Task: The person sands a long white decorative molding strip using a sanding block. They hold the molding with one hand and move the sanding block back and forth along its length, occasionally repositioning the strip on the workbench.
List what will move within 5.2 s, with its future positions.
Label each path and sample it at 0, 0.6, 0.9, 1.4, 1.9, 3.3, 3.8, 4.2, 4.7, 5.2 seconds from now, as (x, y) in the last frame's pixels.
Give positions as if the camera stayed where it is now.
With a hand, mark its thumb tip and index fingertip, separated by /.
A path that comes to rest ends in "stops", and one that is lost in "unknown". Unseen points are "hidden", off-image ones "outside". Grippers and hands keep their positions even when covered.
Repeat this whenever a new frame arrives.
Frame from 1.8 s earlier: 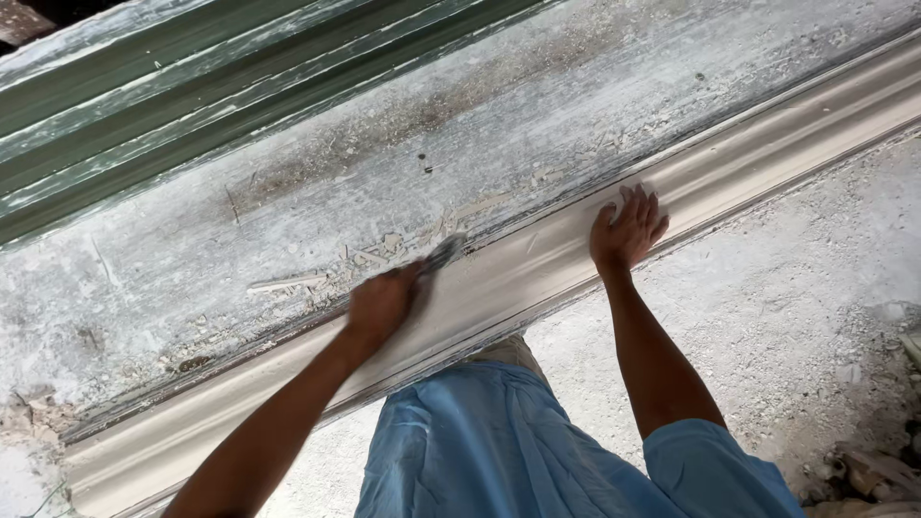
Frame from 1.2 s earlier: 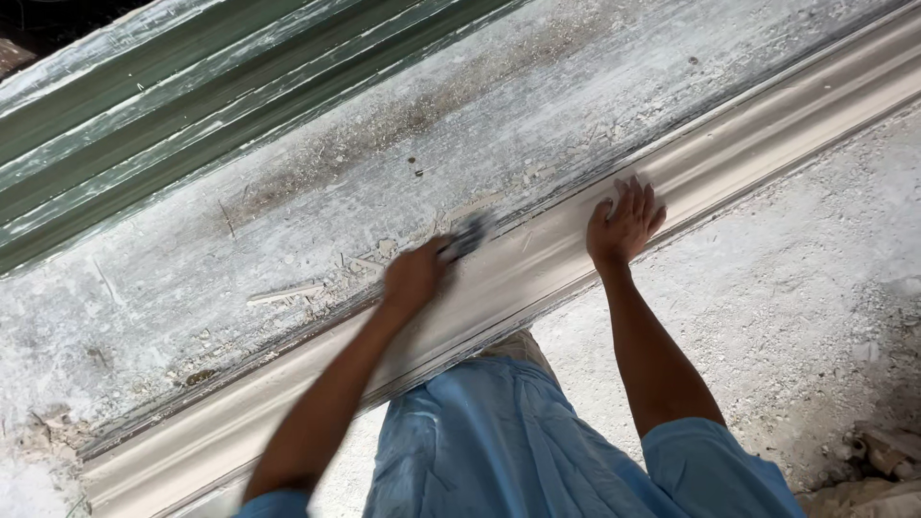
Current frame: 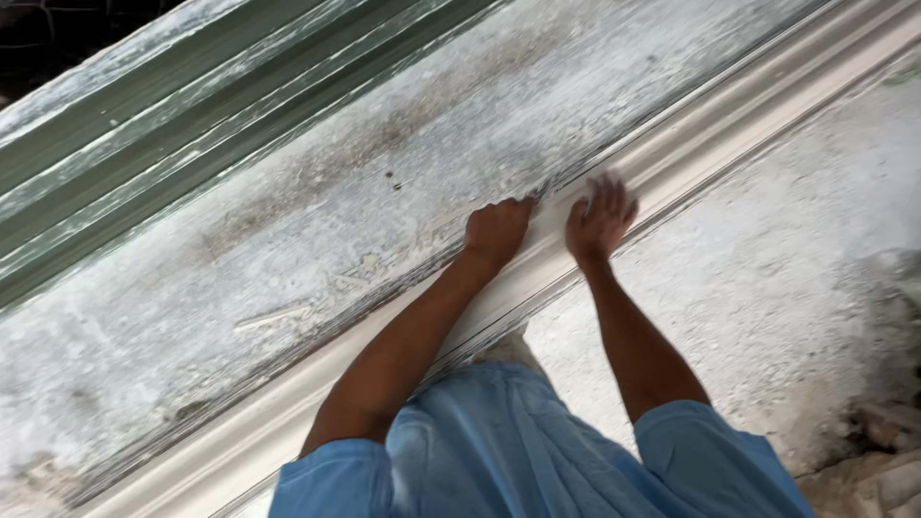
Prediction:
metal scraper blade: (532, 199) (537, 197) (438, 248) (518, 184) (593, 153) (574, 185) (625, 134) (479, 214) (604, 144) (644, 123)
left hand: (520, 214)/(528, 201) (520, 212)/(523, 206) (413, 267)/(424, 244) (499, 201)/(507, 182) (572, 170)/(574, 153) (544, 203)/(558, 189) (615, 161)/(598, 160) (467, 234)/(450, 225) (595, 164)/(575, 166) (625, 149)/(615, 140)
right hand: (587, 200)/(594, 184) (585, 198)/(594, 183) (590, 188)/(600, 171) (623, 173)/(636, 141) (680, 126)/(680, 105) (704, 122)/(715, 96) (708, 119)/(710, 100) (706, 123)/(713, 98) (705, 122)/(710, 98) (708, 116)/(714, 92)

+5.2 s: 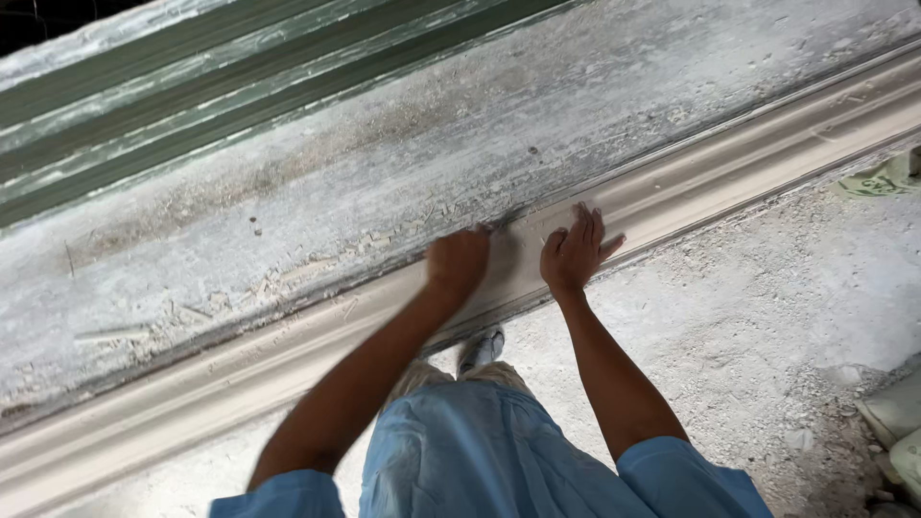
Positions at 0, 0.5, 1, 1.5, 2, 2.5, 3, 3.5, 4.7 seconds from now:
metal scraper blade: (502, 223) (447, 240) (381, 269) (460, 246) (452, 241) (482, 244) (544, 220) (605, 205) (566, 203)
left hand: (476, 245)/(474, 233) (431, 262)/(420, 251) (359, 292)/(358, 271) (442, 274)/(433, 262) (442, 262)/(427, 258) (446, 275)/(465, 245) (514, 242)/(519, 234) (579, 225)/(582, 220) (533, 216)/(531, 212)
right hand: (565, 230)/(578, 207) (574, 233)/(575, 215) (574, 231)/(574, 215) (579, 237)/(588, 218) (635, 215)/(655, 187) (630, 222)/(660, 179) (606, 249)/(642, 190) (608, 250)/(652, 189) (609, 242)/(651, 188)

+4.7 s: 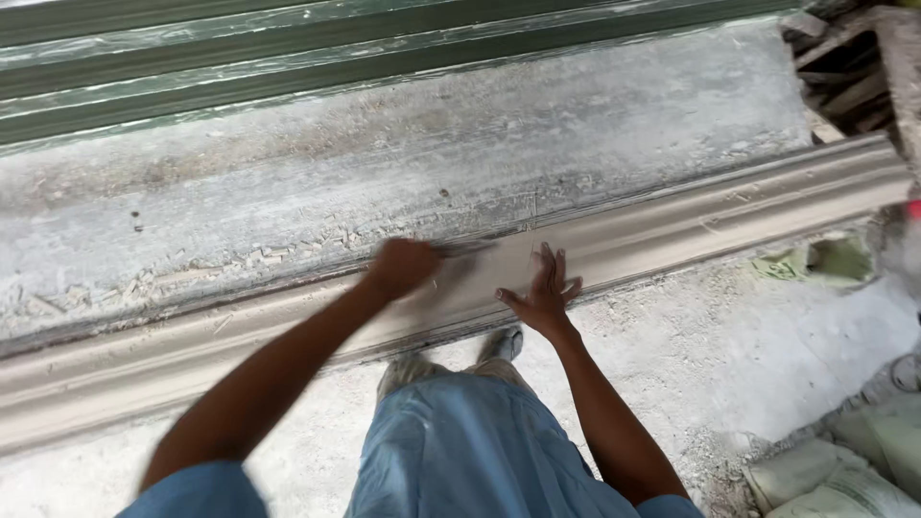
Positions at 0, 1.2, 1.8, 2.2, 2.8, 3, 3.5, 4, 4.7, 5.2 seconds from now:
metal scraper blade: (458, 250) (509, 228) (456, 236) (529, 230) (510, 226) (548, 226) (591, 208) (469, 262) (552, 256) (529, 269)
left hand: (424, 258)/(425, 254) (494, 247)/(479, 241) (433, 253)/(422, 247) (498, 259)/(496, 234) (487, 246)/(483, 239) (523, 250)/(518, 234) (575, 229)/(567, 220) (440, 279)/(459, 256) (529, 271)/(525, 266) (492, 286)/(511, 272)
right hand: (494, 292)/(538, 247) (589, 252)/(633, 216) (591, 253)/(634, 220) (591, 255)/(633, 221) (592, 253)/(634, 221) (594, 253)/(634, 219) (599, 255)/(639, 219) (648, 259)/(687, 221) (653, 268)/(692, 226) (660, 274)/(696, 234)

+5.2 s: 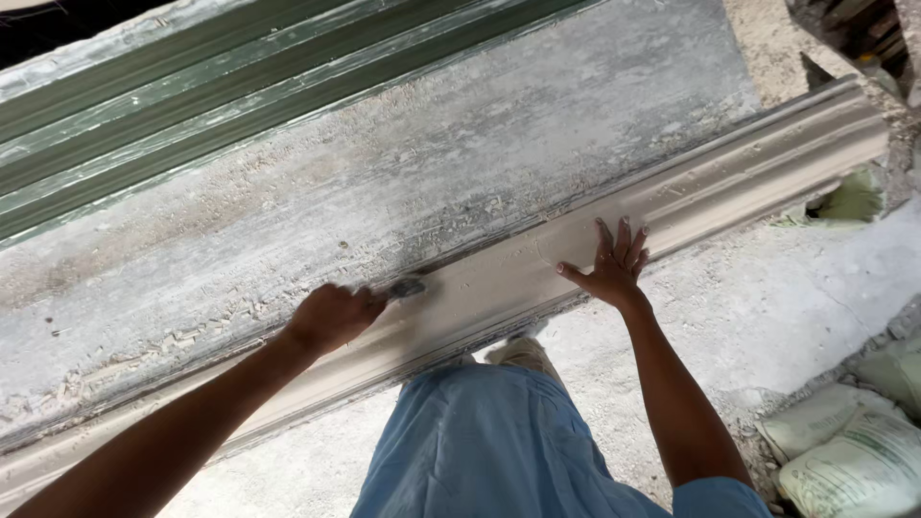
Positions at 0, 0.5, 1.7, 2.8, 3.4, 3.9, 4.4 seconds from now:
metal scraper blade: (403, 289) (499, 235) (472, 247) (465, 274) (551, 256) (481, 275) (530, 237)
left hand: (362, 312)/(383, 294) (467, 249)/(480, 242) (454, 268)/(443, 275) (426, 305)/(447, 281) (520, 274)/(527, 265) (441, 294)/(443, 297) (509, 259)/(499, 259)
right hand: (559, 273)/(603, 222) (553, 269)/(579, 223) (585, 239)/(612, 207) (586, 260)/(606, 228) (605, 271)/(616, 238) (605, 273)/(617, 237) (722, 201)/(725, 200)

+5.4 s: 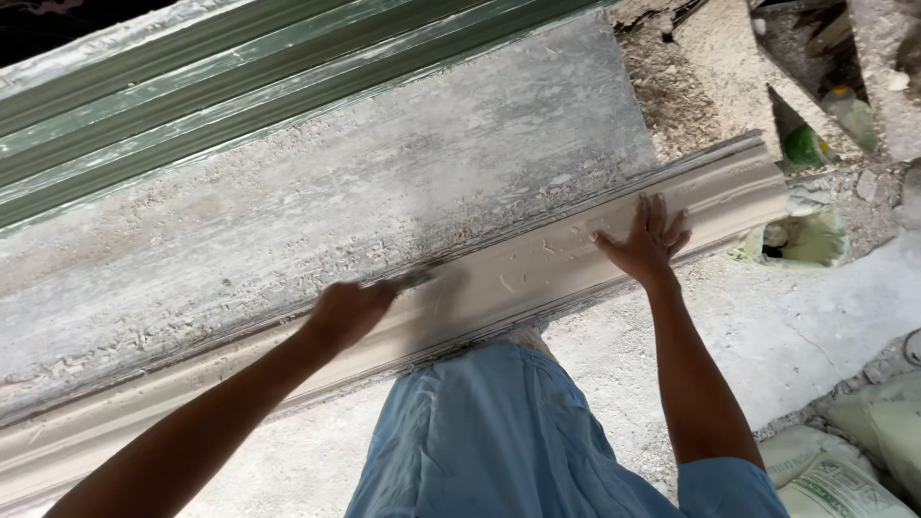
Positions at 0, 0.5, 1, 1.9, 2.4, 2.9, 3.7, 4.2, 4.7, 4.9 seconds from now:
metal scraper blade: (413, 278) (397, 264) (441, 258) (419, 258) (520, 227) (541, 237) (458, 264) (473, 251) (500, 262) (595, 224)
left hand: (384, 300)/(392, 287) (367, 289)/(370, 281) (409, 286)/(420, 263) (404, 280)/(399, 259) (499, 251)/(505, 230) (502, 266)/(505, 255) (430, 278)/(443, 262) (446, 272)/(453, 258) (485, 272)/(480, 269) (564, 250)/(562, 249)
right hand: (593, 239)/(643, 196) (595, 241)/(643, 195) (597, 239)/(647, 193) (595, 233)/(646, 187) (589, 236)/(640, 190) (587, 243)/(636, 196) (593, 240)/(644, 199) (590, 245)/(644, 204) (587, 251)/(638, 207) (584, 257)/(634, 209)

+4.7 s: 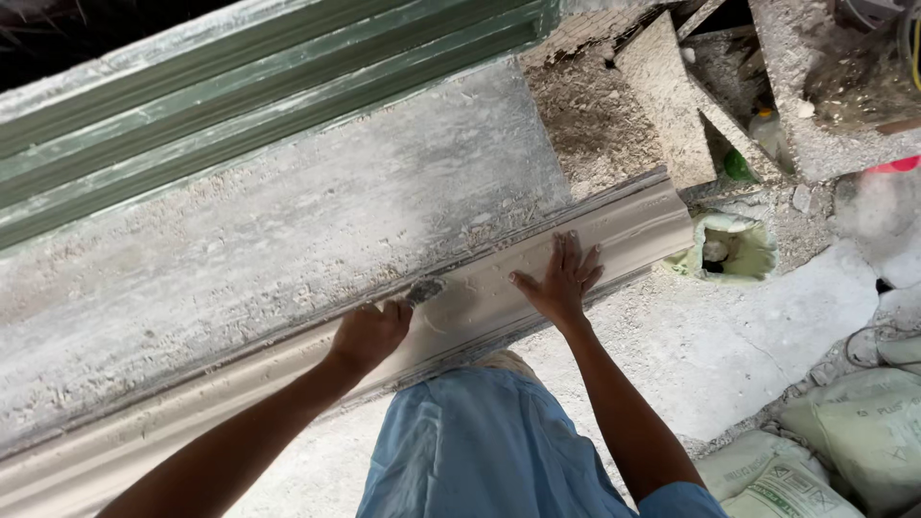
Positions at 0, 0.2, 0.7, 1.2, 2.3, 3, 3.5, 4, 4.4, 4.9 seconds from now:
metal scraper blade: (422, 292) (515, 251) (475, 268) (366, 290) (569, 245) (590, 233) (543, 268) (521, 270) (564, 251) (585, 240)
left hand: (407, 303)/(402, 300) (487, 277)/(485, 276) (447, 289)/(447, 283) (346, 309)/(347, 296) (555, 275)/(541, 268) (578, 259)/(561, 262) (524, 291)/(515, 286) (511, 290)/(502, 271) (554, 265)/(538, 262) (572, 254)/(560, 252)
right hand: (511, 276)/(558, 232) (511, 282)/(555, 234) (508, 282)/(561, 241) (652, 232)/(696, 209) (672, 222)/(706, 201) (663, 222)/(697, 201) (662, 227)/(698, 205) (670, 228)/(694, 205) (666, 229)/(689, 208) (677, 220)/(686, 207)

